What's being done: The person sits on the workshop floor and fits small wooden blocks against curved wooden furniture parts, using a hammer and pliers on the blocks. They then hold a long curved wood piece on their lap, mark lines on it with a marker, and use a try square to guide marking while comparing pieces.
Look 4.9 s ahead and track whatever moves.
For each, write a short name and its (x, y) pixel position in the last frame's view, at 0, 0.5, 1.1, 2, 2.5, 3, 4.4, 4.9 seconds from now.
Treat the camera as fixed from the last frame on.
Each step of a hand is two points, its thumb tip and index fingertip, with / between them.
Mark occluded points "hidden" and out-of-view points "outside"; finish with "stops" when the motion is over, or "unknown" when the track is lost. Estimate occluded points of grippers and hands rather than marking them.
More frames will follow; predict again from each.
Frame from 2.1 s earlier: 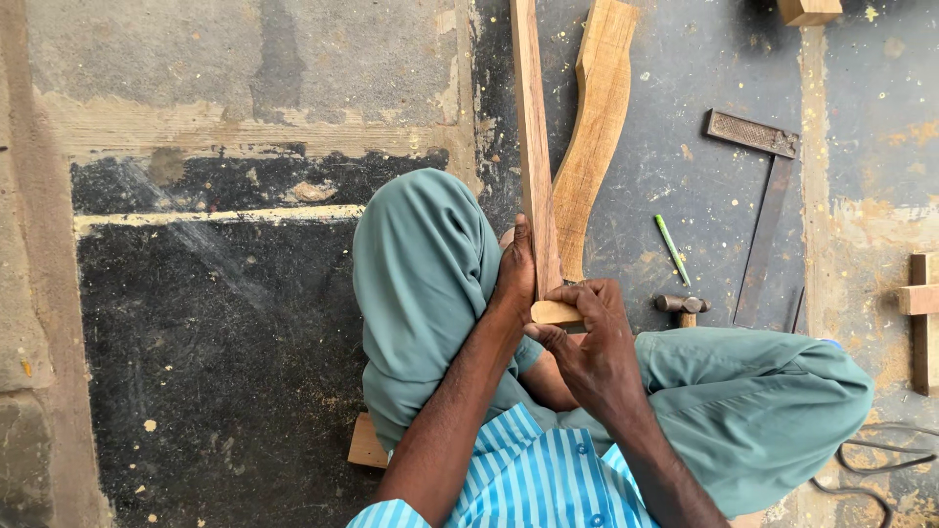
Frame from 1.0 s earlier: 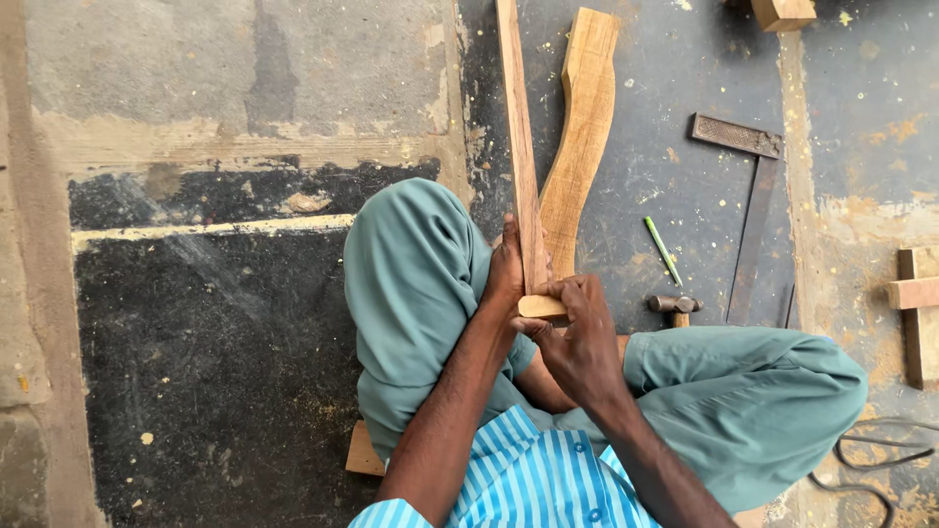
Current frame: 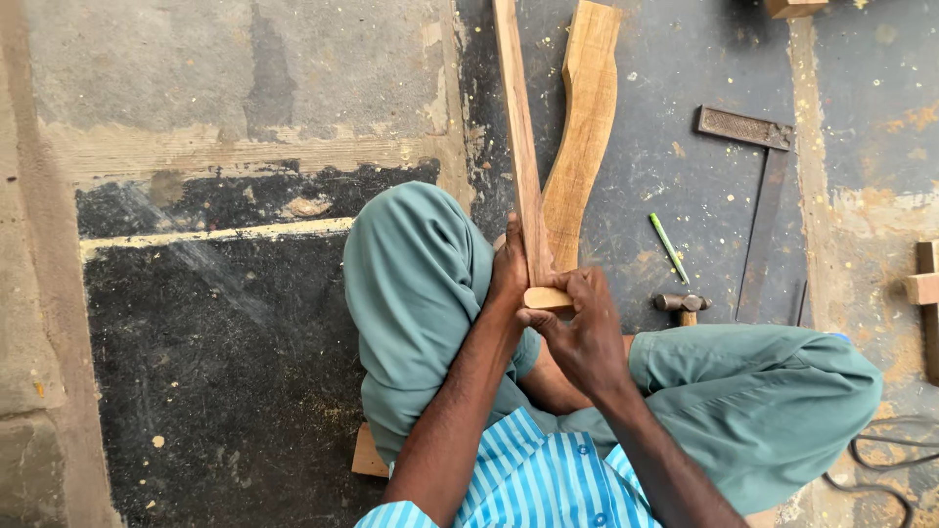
long wooden furniture piece: (521, 135) (523, 145) (689, 170) (625, 395) (634, 386) (628, 387) (730, 336) (694, 162)
small L-shaped wooden block: (549, 298) (554, 326) (891, 328) (750, 322) (628, 243) (620, 229) (727, 227) (727, 227)
left hand: (507, 215)/(550, 233) (511, 217)/(546, 226) (595, 236)/(611, 260) (643, 336)/(596, 289) (645, 349)/(606, 286) (646, 351)/(604, 295) (725, 207)/(664, 174) (626, 194)/(616, 147)
right hand: (514, 296)/(540, 270) (524, 333)/(550, 306) (911, 267)/(848, 231) (731, 337)/(731, 322) (597, 258)/(624, 242) (589, 258)/(616, 245) (712, 346)/(773, 290) (636, 239)/(645, 210)

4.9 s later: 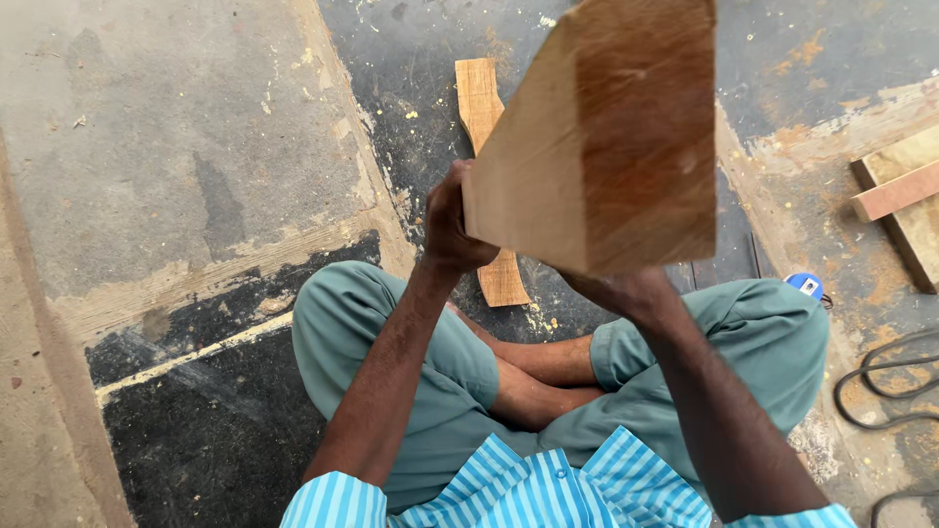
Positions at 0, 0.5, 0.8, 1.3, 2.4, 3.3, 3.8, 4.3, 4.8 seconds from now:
long wooden furniture piece: (565, 161) (425, 167) (459, 176) (505, 151) (459, 147) (443, 135) (444, 137) (486, 134) (449, 123)
left hand: (519, 207)/(494, 171) (512, 222)/(501, 200) (520, 220)/(508, 197) (540, 142)/(524, 130) (516, 169)/(500, 140) (515, 172)/(498, 143) (518, 173)/(500, 145) (532, 155)/(522, 134) (523, 168)/(510, 143)
right hand: (542, 243)/(546, 214) (502, 273)/(507, 247) (476, 299)/(512, 253) (479, 280)/(515, 216) (500, 237)/(501, 228) (499, 238)/(501, 227) (506, 240)/(506, 230) (510, 231)/(508, 222) (511, 232)/(511, 224)

